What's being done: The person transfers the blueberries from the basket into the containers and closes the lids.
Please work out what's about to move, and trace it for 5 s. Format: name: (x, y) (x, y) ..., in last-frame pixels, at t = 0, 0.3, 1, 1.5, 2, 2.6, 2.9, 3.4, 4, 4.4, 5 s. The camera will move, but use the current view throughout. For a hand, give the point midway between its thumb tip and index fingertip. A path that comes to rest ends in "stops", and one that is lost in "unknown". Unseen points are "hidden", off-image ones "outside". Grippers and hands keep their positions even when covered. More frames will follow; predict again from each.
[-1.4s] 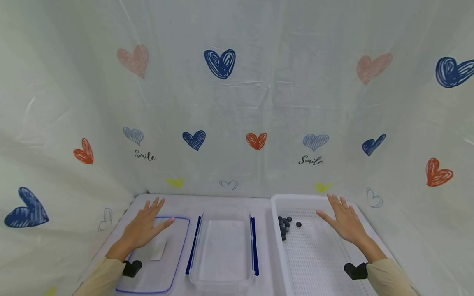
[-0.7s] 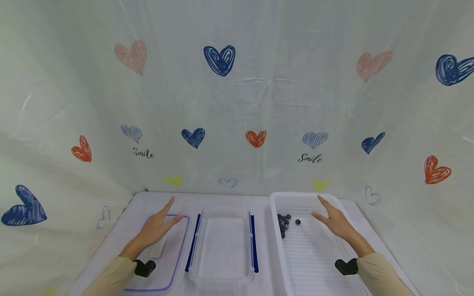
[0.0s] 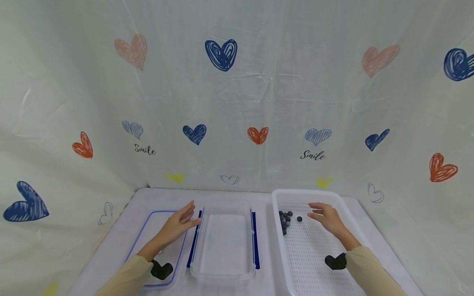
blueberry: (299, 219) (299, 219) (299, 219) (299, 218) (298, 217) (300, 209) (299, 205) (296, 199) (282, 194) (273, 192) (255, 192)
left hand: (193, 211) (196, 215) (198, 220) stops
right hand: (308, 212) (305, 214) (301, 219) (299, 221) (300, 220) (301, 213) (300, 209) (296, 201) (283, 196) (274, 194) (257, 193)

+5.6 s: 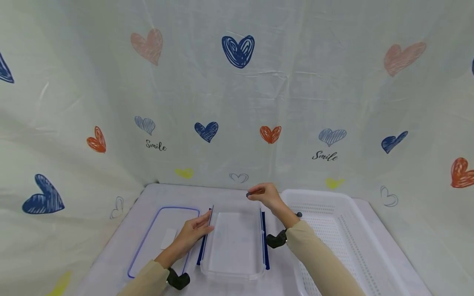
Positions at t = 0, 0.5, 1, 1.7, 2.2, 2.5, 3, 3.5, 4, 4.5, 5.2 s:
blueberry: (247, 195) (236, 199) (227, 203) (220, 206) (220, 231) stops
right hand: (246, 196) (234, 201) (226, 206) (221, 210) (222, 205) (226, 200) (242, 192) (268, 188) (292, 195) (298, 207) (296, 226)

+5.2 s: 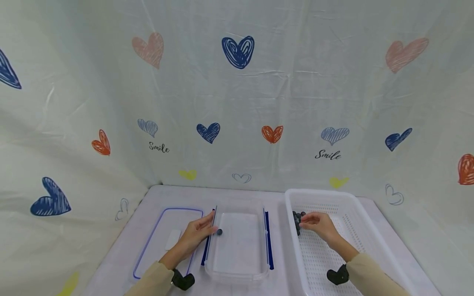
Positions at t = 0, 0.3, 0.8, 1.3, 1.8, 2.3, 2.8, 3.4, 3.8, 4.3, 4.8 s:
blueberry: (298, 233) (298, 233) (299, 232) (299, 232) (299, 230) (301, 218) (301, 210) (290, 204) (280, 202) (272, 200) (260, 203)
right hand: (300, 225) (299, 230) (298, 235) (297, 237) (298, 235) (301, 223) (300, 212) (290, 205) (280, 203) (271, 202) (260, 204)

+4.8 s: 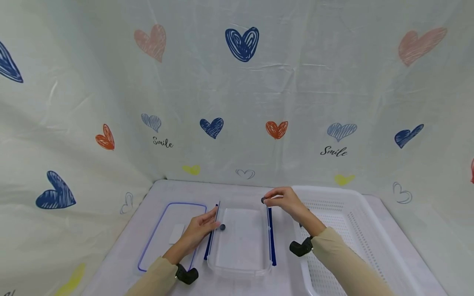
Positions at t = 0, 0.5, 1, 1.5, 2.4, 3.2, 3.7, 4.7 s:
blueberry: (263, 201) (255, 204) (247, 205) (242, 205) (232, 211) stops
right hand: (263, 201) (255, 206) (248, 206) (244, 206) (246, 204) (269, 193) (287, 192) (309, 208)

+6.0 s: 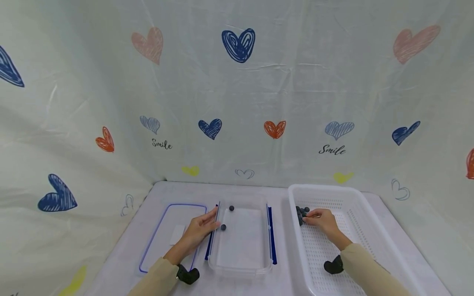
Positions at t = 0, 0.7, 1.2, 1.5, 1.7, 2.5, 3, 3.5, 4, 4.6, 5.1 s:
blueberry: (304, 219) (306, 216) (310, 212) (311, 205) (310, 200) (301, 190) (291, 188) (280, 188) (268, 192) (259, 196) (252, 197)
right hand: (305, 222) (308, 220) (311, 213) (311, 205) (312, 200) (302, 189) (292, 187) (280, 187) (268, 192) (258, 196) (251, 197)

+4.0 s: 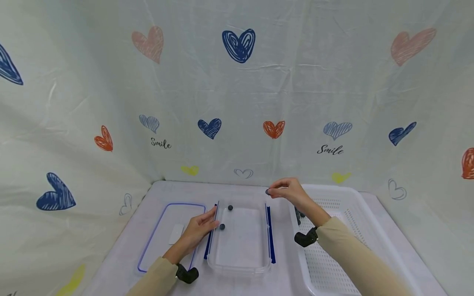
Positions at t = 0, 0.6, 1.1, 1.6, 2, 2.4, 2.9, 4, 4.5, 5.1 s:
blueberry: (267, 192) (258, 195) (251, 197) (246, 201) (244, 203) (233, 226) stops
right hand: (267, 191) (257, 195) (250, 197) (245, 201) (242, 204) (241, 205) (248, 199) (280, 190) (294, 193) (302, 203)

